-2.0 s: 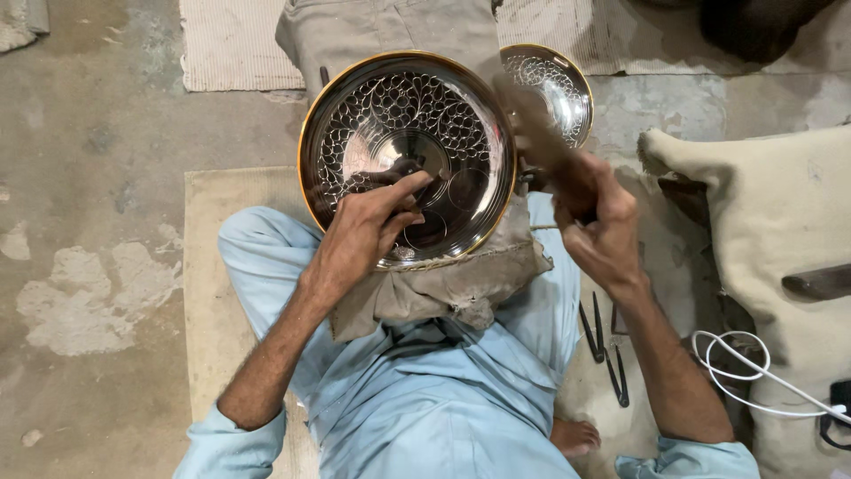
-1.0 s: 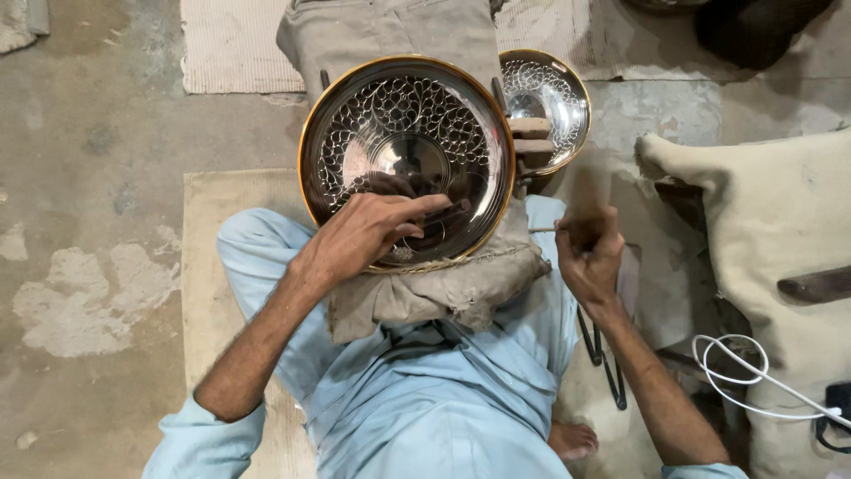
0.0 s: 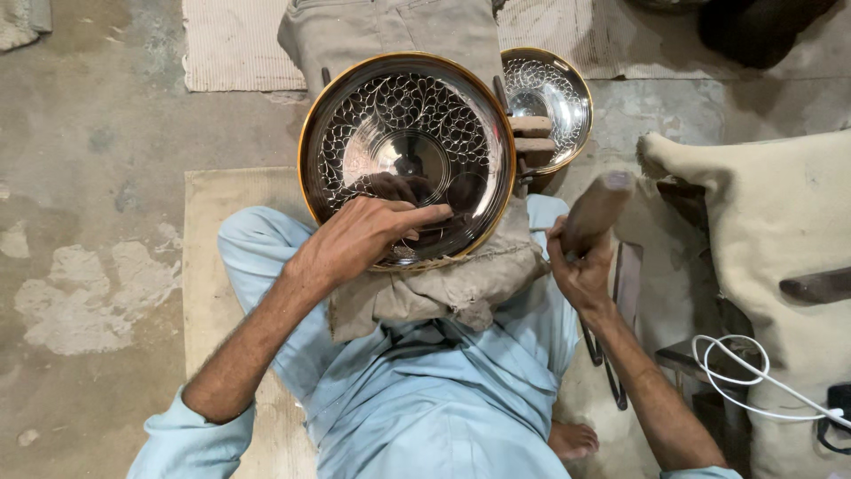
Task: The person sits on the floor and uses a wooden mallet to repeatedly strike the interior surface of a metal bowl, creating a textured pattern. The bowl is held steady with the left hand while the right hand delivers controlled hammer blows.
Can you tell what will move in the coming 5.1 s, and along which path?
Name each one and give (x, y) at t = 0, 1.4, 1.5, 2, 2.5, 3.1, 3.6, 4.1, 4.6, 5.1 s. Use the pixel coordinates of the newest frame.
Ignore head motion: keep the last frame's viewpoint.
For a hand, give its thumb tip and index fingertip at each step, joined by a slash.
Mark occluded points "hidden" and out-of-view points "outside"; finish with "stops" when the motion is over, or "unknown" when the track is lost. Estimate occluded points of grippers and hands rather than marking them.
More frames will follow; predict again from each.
wooden mallet stick: (593, 216) (463, 125) (484, 159) (501, 147) (524, 144) (512, 156) (511, 165) (551, 157) (505, 200) (514, 215)
small dark metal chisel: (443, 224) (365, 195) (362, 200) (396, 188) (412, 195) (409, 191) (414, 198) (422, 204) (422, 210) (429, 212)
left hand: (395, 230)/(451, 204) (383, 219)/(357, 178) (386, 220)/(350, 180) (402, 219)/(389, 168) (406, 223)/(408, 174) (405, 223)/(405, 174) (408, 228)/(412, 182) (406, 230)/(418, 188) (411, 234)/(426, 188) (410, 234)/(430, 189)
right hand: (554, 233)/(561, 223) (522, 169)/(490, 110) (523, 157)/(475, 126) (568, 195)/(545, 129) (570, 208)/(572, 147) (558, 210)/(546, 152) (549, 209)/(541, 160) (566, 217)/(585, 163) (563, 235)/(545, 191) (559, 252)/(549, 210)

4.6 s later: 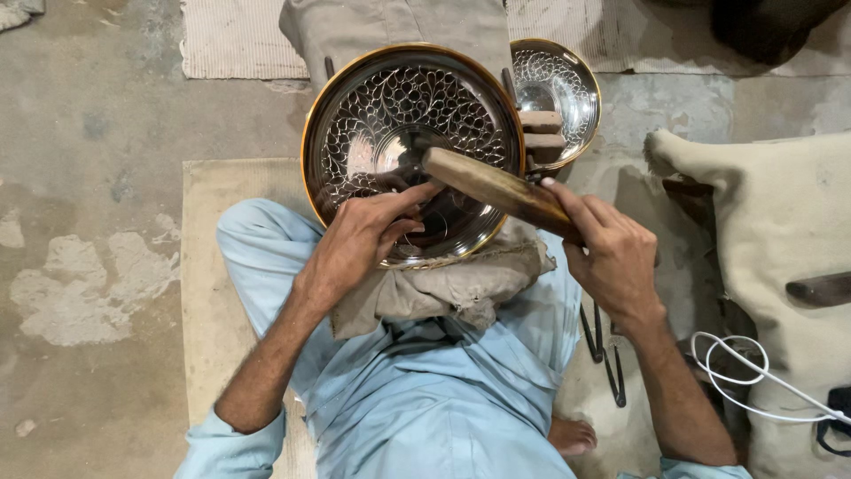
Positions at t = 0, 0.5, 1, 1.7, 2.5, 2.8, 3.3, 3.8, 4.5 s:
wooden mallet stick: (512, 196) (520, 211) (523, 230) (572, 157) (469, 97) (511, 146) (544, 181) (529, 173) (531, 117)
small dark metal chisel: (429, 204) (436, 206) (440, 215) (420, 195) (376, 186) (386, 179) (409, 188) stops
left hand: (418, 227)/(434, 182) (416, 228)/(438, 183) (401, 233)/(451, 196) (406, 223)/(414, 177) (394, 213)/(366, 171) (392, 215)/(376, 174) (409, 217)/(405, 171) stops
right hand: (569, 233)/(554, 188) (565, 249)/(556, 207) (557, 265)/(560, 232) (556, 220)/(578, 164) (537, 158)/(519, 86) (555, 173)/(531, 140) (584, 197)/(547, 150) (563, 196)/(539, 153) (566, 195)/(568, 128)

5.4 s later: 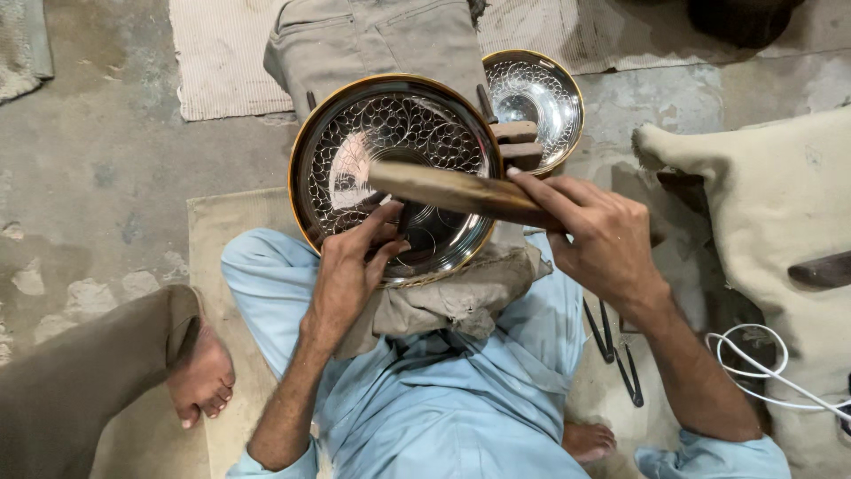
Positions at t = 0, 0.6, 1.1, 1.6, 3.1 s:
wooden mallet stick: (495, 200) (574, 200) (531, 251) (590, 318) (501, 182)
small dark metal chisel: (404, 221) (421, 225) (427, 234) (443, 260) (380, 222)
left hand: (399, 244)/(397, 200) (404, 250)/(419, 209) (409, 258)/(426, 217) (405, 276)/(446, 244) (388, 249)/(372, 205)
right hand: (550, 219)/(520, 173) (548, 264)/(569, 216) (558, 294)/(565, 244) (551, 326)/(563, 306) (549, 193)/(501, 157)

